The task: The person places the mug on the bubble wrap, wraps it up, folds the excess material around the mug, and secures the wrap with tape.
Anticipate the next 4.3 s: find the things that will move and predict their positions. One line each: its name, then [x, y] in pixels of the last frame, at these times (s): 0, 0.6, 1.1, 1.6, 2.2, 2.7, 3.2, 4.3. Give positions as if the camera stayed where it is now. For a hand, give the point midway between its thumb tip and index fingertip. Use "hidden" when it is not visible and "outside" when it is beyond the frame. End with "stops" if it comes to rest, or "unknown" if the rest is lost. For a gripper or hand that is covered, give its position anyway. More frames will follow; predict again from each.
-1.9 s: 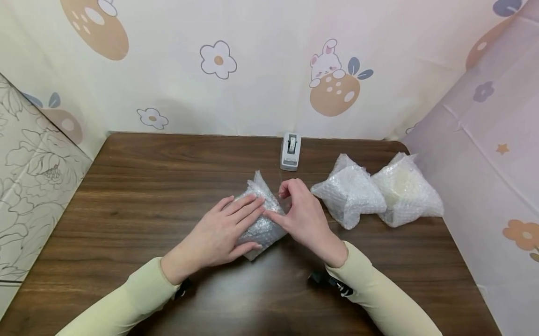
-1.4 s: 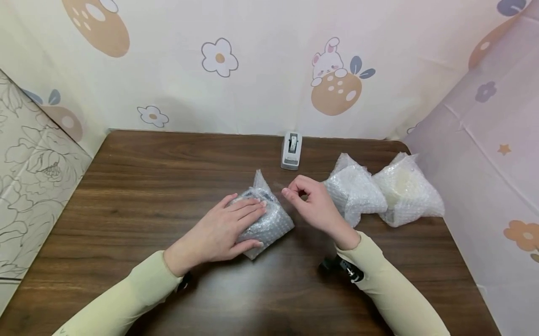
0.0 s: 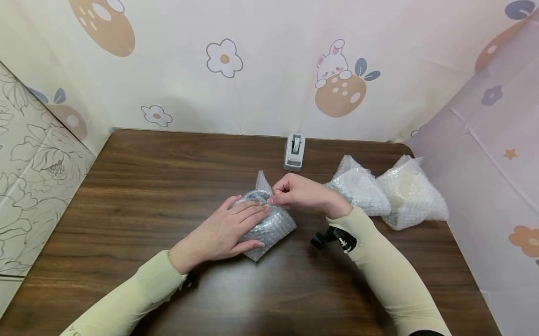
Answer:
right hand: [288, 204] [288, 204] [290, 201] [294, 196] [292, 188] [285, 199] [287, 202] [288, 196]

